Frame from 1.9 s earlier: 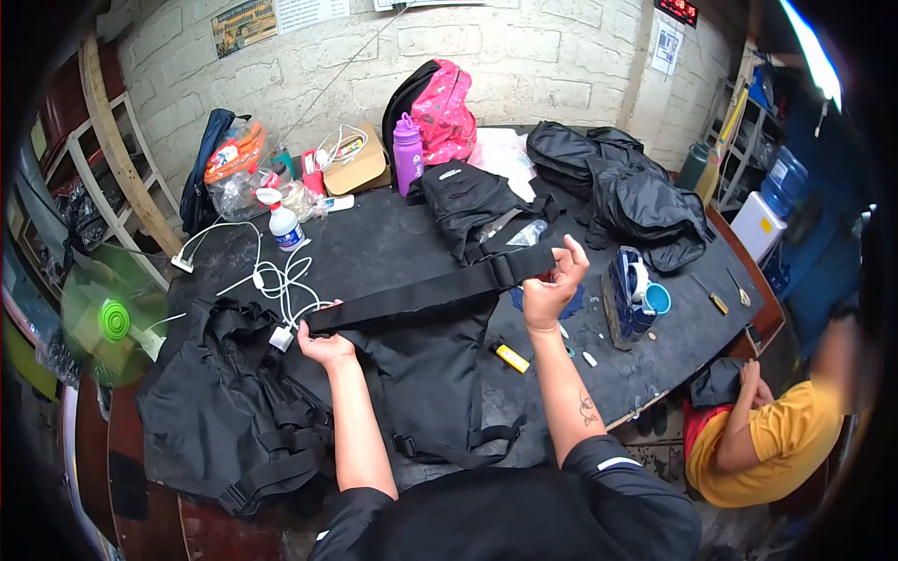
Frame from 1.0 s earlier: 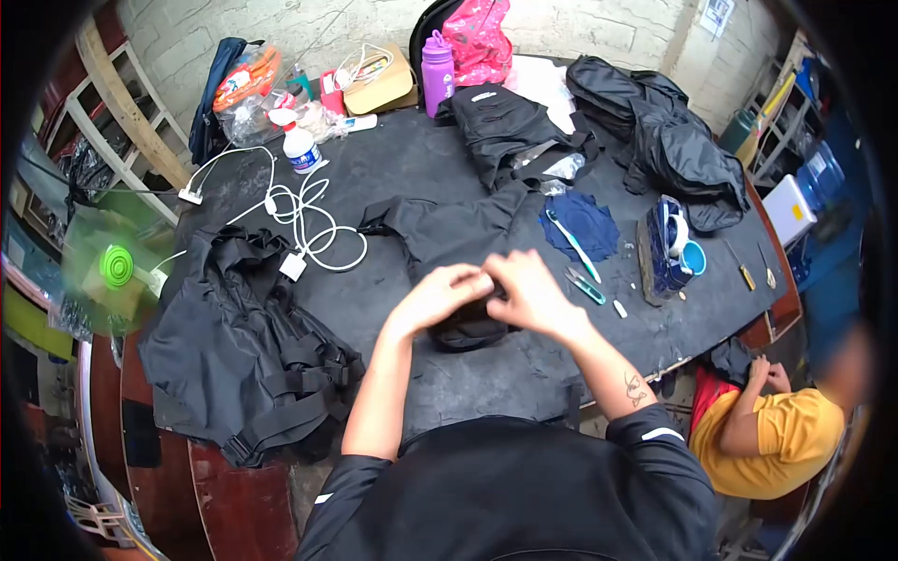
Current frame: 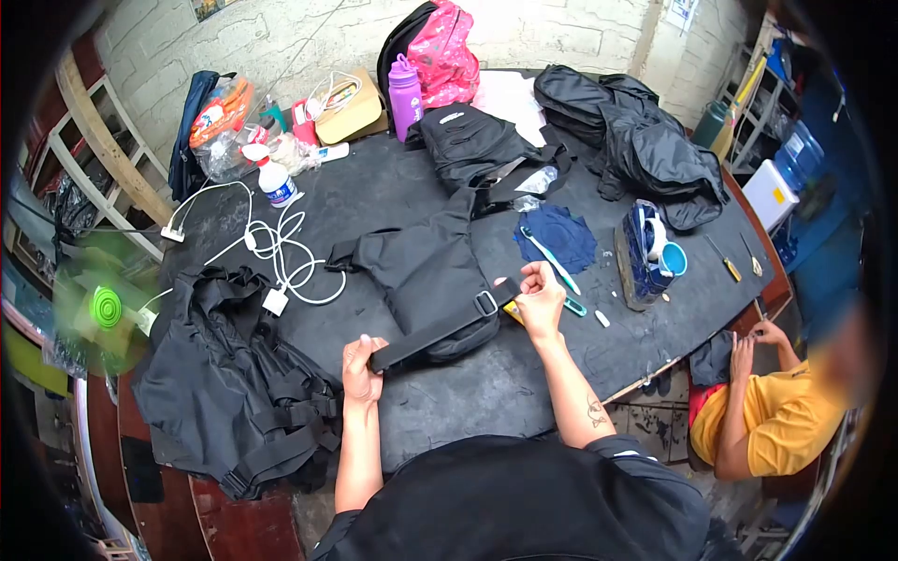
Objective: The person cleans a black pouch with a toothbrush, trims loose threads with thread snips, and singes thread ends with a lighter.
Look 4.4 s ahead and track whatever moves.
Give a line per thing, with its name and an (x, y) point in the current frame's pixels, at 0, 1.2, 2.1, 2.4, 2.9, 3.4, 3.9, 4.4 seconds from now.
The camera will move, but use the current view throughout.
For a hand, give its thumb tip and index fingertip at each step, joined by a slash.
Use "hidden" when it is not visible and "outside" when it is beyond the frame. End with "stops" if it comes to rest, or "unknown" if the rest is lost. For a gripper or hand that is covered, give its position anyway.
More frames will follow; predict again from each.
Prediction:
black pouch with buckle straps: (429, 285) (372, 270) (399, 299) (390, 295) (391, 299) (311, 339) (190, 400) (213, 356)
white and teal toothbrush: (551, 261) (551, 261) (440, 288) (406, 302) (411, 298) (515, 274) (520, 285) (517, 288)
left hand: (356, 342)/(374, 362) (373, 328)/(339, 288) (401, 338)/(358, 299) (403, 339)/(358, 300) (404, 340)/(360, 301) (329, 384)/(257, 320) (194, 449)/(152, 421) (242, 408)/(195, 345)
right hand: (503, 281)/(525, 277) (435, 326)/(441, 279) (468, 310)/(459, 288) (431, 323)/(420, 300) (429, 320)/(424, 299) (532, 293)/(529, 278) (537, 302)/(537, 292) (528, 296)/(533, 280)

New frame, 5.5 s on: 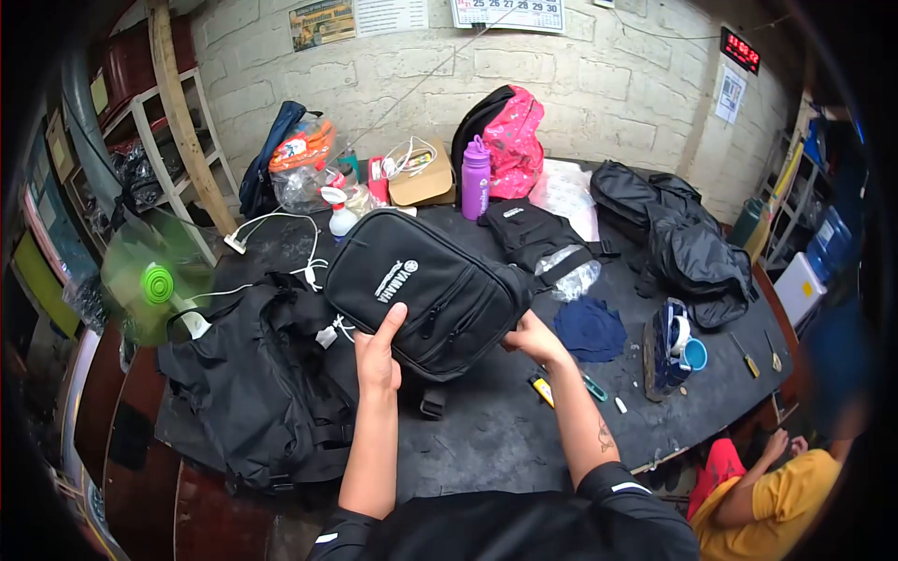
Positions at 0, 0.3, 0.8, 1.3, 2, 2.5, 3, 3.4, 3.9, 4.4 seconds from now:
black Yamaha pouch: (425, 295) (430, 300) (448, 310) (453, 303) (458, 322) (457, 357) (458, 311) (482, 271) (471, 280) (455, 293)
left hand: (397, 308)/(383, 285) (416, 329)/(410, 292) (430, 345)/(427, 301) (440, 324)/(434, 293) (419, 307)/(433, 301) (501, 396)/(502, 388) (423, 315)/(424, 294) (411, 318)/(430, 303) (407, 315)/(438, 292) (387, 325)/(404, 299)
right hand: (495, 339)/(491, 315) (499, 325)/(511, 314) (517, 296)/(527, 296) (499, 348)/(508, 348) (520, 385)/(510, 344) (495, 295)/(507, 304) (471, 381)/(461, 367) (557, 303)/(527, 295) (535, 310)/(509, 310) (523, 323)/(513, 317)

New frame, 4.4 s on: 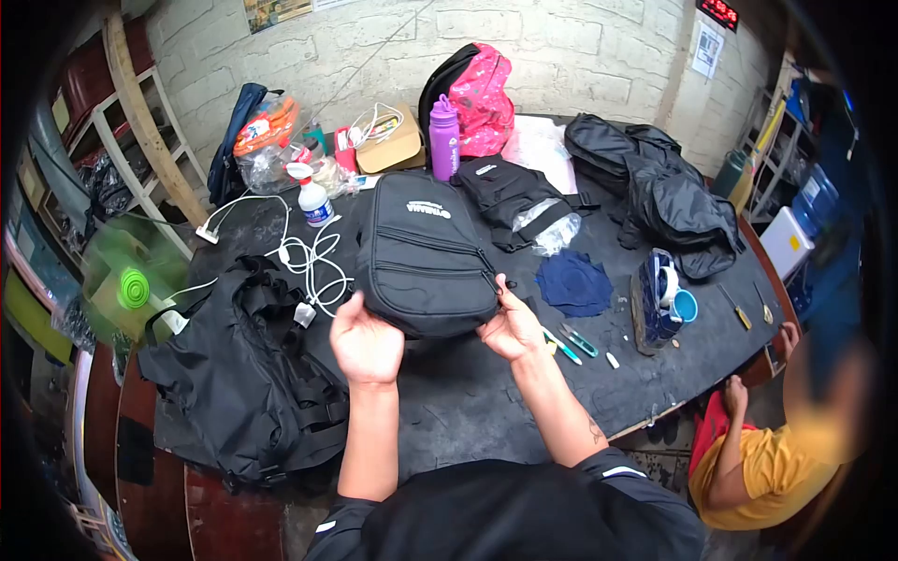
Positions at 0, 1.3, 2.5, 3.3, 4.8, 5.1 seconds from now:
black Yamaha pouch: (428, 255) (436, 328) (430, 322) stops
teal thread snips: (579, 341) (579, 341) (498, 311) (478, 305) stops
left hand: (355, 295)/(371, 266) (471, 335)/(458, 285) (464, 315)/(447, 262) (464, 317)/(450, 287) stops
right hand: (502, 280)/(491, 274) (491, 281)/(470, 288) (497, 323)/(507, 307) (485, 318)/(489, 306) (477, 324)/(472, 303) (480, 324)/(473, 300)

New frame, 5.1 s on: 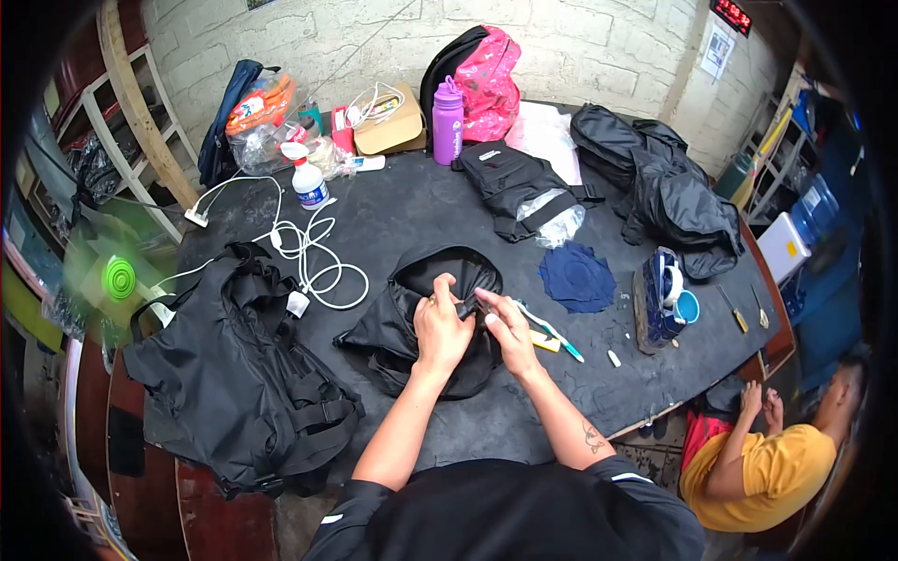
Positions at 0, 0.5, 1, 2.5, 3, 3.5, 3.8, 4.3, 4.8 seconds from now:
black Yamaha pouch: (424, 316) (423, 313) (427, 311) (445, 314) (446, 307) (448, 295) (462, 248) (501, 224) (441, 262)
teal thread snips: (485, 309) (518, 295) (503, 282) (579, 320) stops
left hand: (468, 311)/(452, 281) (470, 314)/(470, 293) (472, 312)/(473, 295) outside unknown
right hand: (486, 321)/(480, 295) (505, 294)/(514, 281) (486, 277)/(497, 268) (534, 299)/(546, 284) unknown

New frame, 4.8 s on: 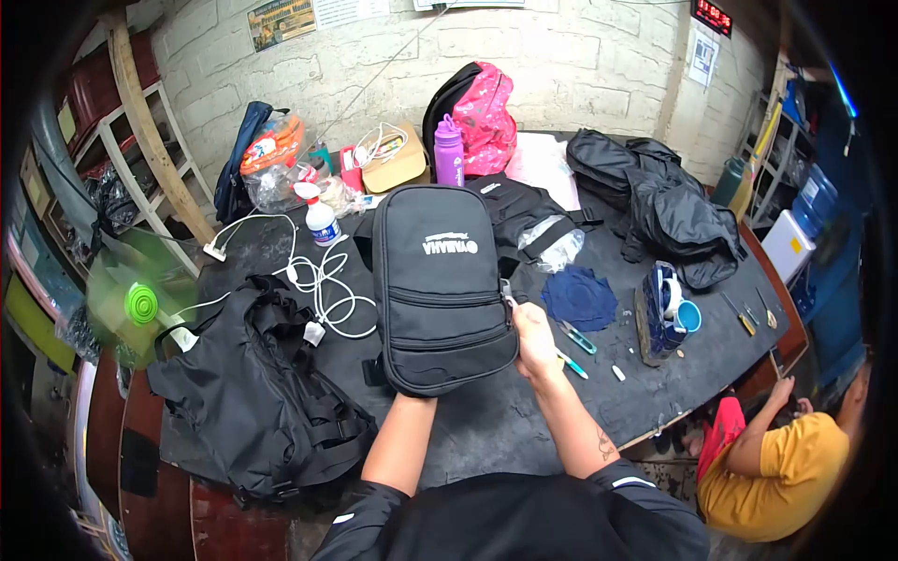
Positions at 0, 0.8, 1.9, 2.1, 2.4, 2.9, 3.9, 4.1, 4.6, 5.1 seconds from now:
black Yamaha pouch: (442, 288) (441, 299) (447, 392) (449, 390) (450, 376) (448, 372) (413, 360) (417, 365) (417, 370) (412, 370)
teal thread snips: (578, 338) (578, 338) (578, 338) (578, 338) (578, 338) (578, 338) (570, 329) (572, 334) (514, 298) (496, 299)
left hand: (407, 312)/(434, 286) (456, 333)/(431, 298) (466, 378)/(468, 355) (463, 383)/(464, 359) (469, 373)/(467, 349) (473, 372)/(467, 346) (437, 352)/(440, 323) (432, 350)/(436, 319) (436, 353)/(435, 316) (449, 363)/(437, 321)
right hand: (509, 300)/(505, 323) (504, 272)/(508, 268) (496, 326)/(505, 325) (497, 319)/(503, 328) (511, 319)/(509, 311) (529, 281)/(532, 281) (563, 343)/(566, 333) (581, 341)/(581, 333) (508, 308)/(523, 288) (497, 308)/(514, 290)

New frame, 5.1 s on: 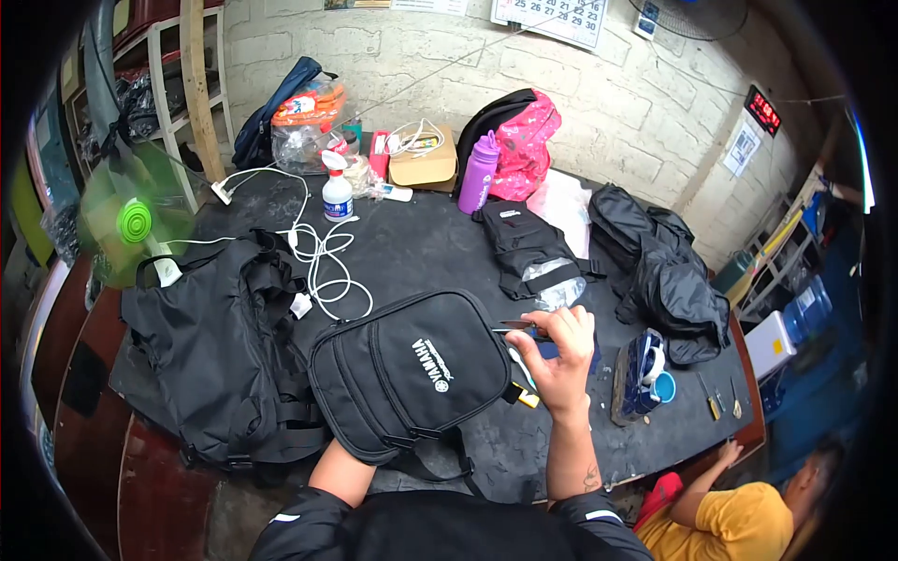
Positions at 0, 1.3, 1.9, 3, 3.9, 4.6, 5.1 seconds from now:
black Yamaha pouch: (410, 374) (416, 373) hidden (409, 377) (407, 380) (407, 377) (410, 353)
teal thread snips: (522, 328) (529, 330) (530, 346) (542, 351) (533, 319) (555, 335) (588, 343)
right hand: (511, 336)/(531, 323) (508, 317)/(513, 318) (507, 353)/(511, 337) (517, 356)/(523, 337) (523, 320)/(539, 309) (531, 337)/(552, 329) (542, 349)/(565, 331)

